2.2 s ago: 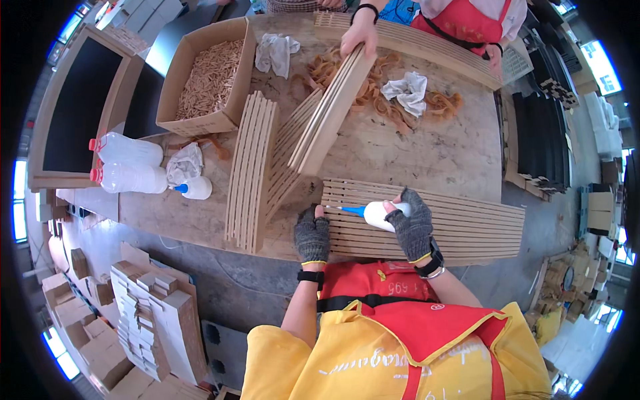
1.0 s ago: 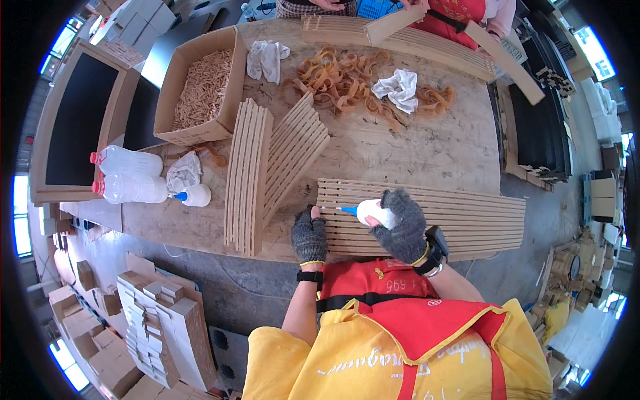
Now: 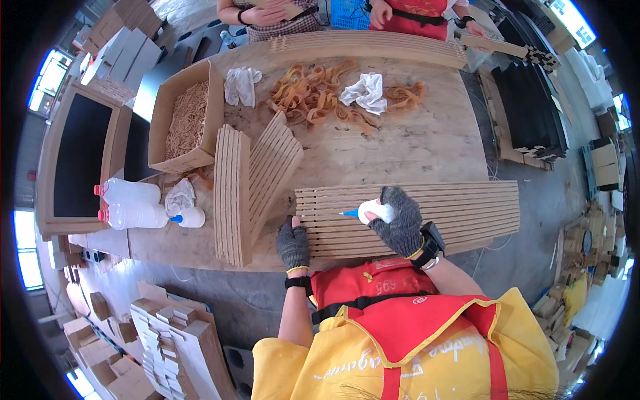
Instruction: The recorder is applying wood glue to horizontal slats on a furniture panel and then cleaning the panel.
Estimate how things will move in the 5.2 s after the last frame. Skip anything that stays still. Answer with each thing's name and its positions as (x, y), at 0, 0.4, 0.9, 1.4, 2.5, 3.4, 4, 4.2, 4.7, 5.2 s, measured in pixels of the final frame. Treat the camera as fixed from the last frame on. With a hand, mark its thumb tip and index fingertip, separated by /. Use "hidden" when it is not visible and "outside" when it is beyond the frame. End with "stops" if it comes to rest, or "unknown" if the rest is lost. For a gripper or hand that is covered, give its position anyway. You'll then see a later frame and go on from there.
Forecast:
white glue bottle with blue nozzle: (374, 212) (408, 211) (458, 208) (490, 206) (532, 202) (533, 201) (538, 200) (539, 199) (515, 200) (481, 202)
left hand: (297, 219)/(298, 224) (316, 238)/(297, 230) (382, 215)/(373, 195) (413, 207)/(409, 187) (409, 206)/(401, 188) unknown
right hand: (368, 215)/(379, 198) (404, 211)/(415, 199) (456, 205)/(465, 197) (490, 204)/(495, 197) (533, 201)/(537, 196) (534, 201)/(538, 195) (539, 199)/(543, 192) (539, 198)/(542, 191) (517, 223)/(514, 212) (486, 197)/(493, 192)

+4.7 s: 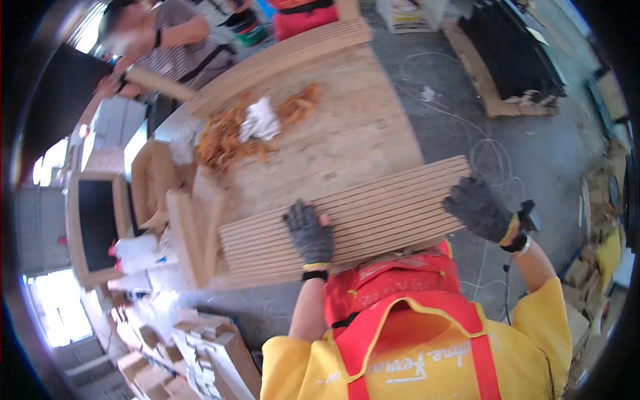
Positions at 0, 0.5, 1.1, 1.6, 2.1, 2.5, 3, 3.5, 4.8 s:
white glue bottle with blue nozzle: (437, 191) (370, 210) (234, 251) (229, 258) (230, 249) (246, 247) (239, 253) (245, 252) (332, 232)
left hand: (322, 217)/(308, 204) (263, 248)/(244, 239) (238, 253)/(244, 253) (238, 253)/(243, 251) (237, 252)/(242, 250) (237, 252)/(242, 250) (238, 251)/(243, 249) (239, 251)/(245, 252) (240, 255)/(227, 253)
right hand: (459, 215)/(448, 203) (373, 203)/(383, 194) (235, 253)/(238, 245) (231, 260)/(229, 253) (230, 248)/(228, 237) (244, 246)/(249, 234) (237, 253)/(239, 243) (243, 251)/(245, 240) (329, 230)/(337, 218)

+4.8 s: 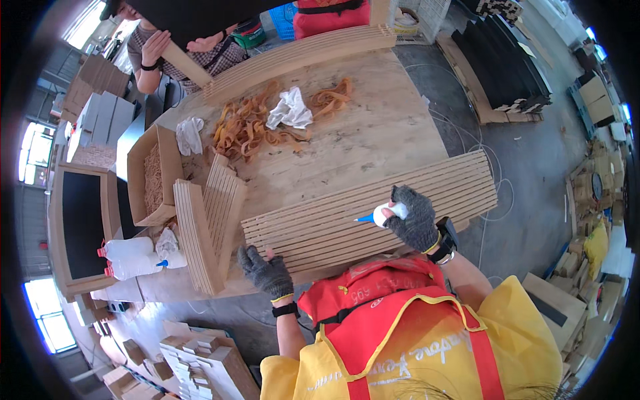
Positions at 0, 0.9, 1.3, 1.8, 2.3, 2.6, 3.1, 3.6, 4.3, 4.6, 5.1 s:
white glue bottle with blue nozzle: (387, 214) (487, 182) (504, 176) (508, 174) (512, 171) (512, 170) (510, 171) (500, 179) (460, 196) (341, 225) (280, 246)
left hand: (267, 250)/(251, 248) (376, 204)/(364, 187) stops
right hand: (384, 213)/(393, 200) (486, 180)/(491, 170) (503, 174)/(509, 168) (508, 172)/(514, 166) (512, 167)/(518, 161) (512, 167)/(517, 161) (510, 169)/(515, 161) (498, 181)/(497, 167) (456, 195)/(463, 184) (344, 213)/(355, 209) (278, 244)/(285, 236)

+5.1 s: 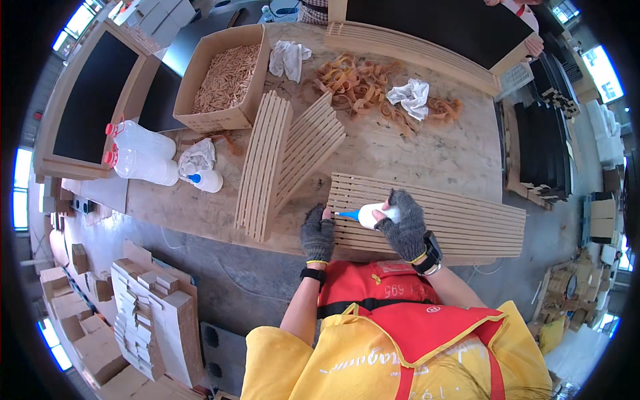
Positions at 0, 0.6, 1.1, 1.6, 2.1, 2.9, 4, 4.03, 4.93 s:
white glue bottle with blue nozzle: (376, 216) (366, 219) (392, 218) (385, 220) (384, 217) (394, 221) (464, 231) (466, 232) (518, 238)
left hand: (327, 212)/(321, 207) (327, 212)/(322, 208) (328, 211)/(324, 208) (327, 211)/(325, 208) (327, 210)/(325, 207) (324, 210)/(320, 207) (370, 219)/(360, 207) (378, 219)/(368, 206) (435, 212)/(435, 191)
right hand: (375, 212)/(387, 208) (365, 219)/(372, 205) (391, 213)/(404, 205) (382, 218)/(395, 209) (382, 214)/(394, 204) (391, 218)/(404, 209) (464, 229)/(471, 219) (466, 229)/(473, 220) (520, 235)/(524, 227)

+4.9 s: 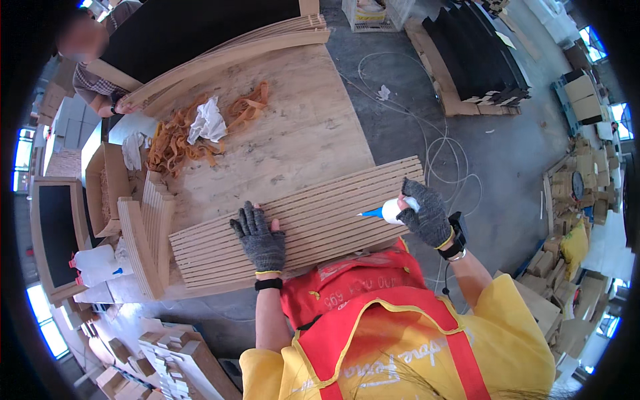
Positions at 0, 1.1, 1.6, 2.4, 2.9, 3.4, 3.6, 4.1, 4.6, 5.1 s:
white glue bottle with blue nozzle: (397, 210) (449, 192) (447, 191) (457, 186) (453, 184) (458, 197) (420, 209) (239, 261) (228, 265) (220, 265)
left hand: (274, 221)/(257, 204) (270, 222)/(255, 206) (270, 221)/(256, 206) (269, 222)/(255, 206) (270, 222)/(255, 205) (276, 219)/(259, 204) (278, 225)/(262, 211) (233, 268)/(235, 248) (206, 293)/(204, 284) (198, 269)/(194, 261)
right hand: (401, 204)/(404, 190) (453, 185)/(457, 175) (450, 187)/(453, 172) (457, 181)/(462, 166) (454, 181)/(455, 162) (457, 195)/(465, 184) (434, 195)/(441, 187) (240, 258)/(248, 238) (223, 272)/(238, 251) (216, 269)/(230, 253)

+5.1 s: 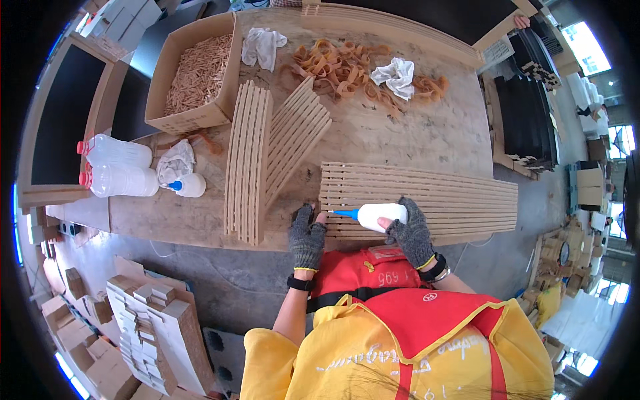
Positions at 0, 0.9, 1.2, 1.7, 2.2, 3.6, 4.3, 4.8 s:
white glue bottle with blue nozzle: (380, 217) (374, 218) (373, 219) (386, 217) (385, 218) (402, 214) (443, 216) (473, 218)
right hand: (381, 220)/(395, 208) (369, 231)/(390, 205) (368, 230)/(388, 205) (383, 227)/(404, 202) (382, 226)/(401, 197) (399, 211)/(417, 192) (441, 215)/(454, 200) (472, 216)/(481, 203)

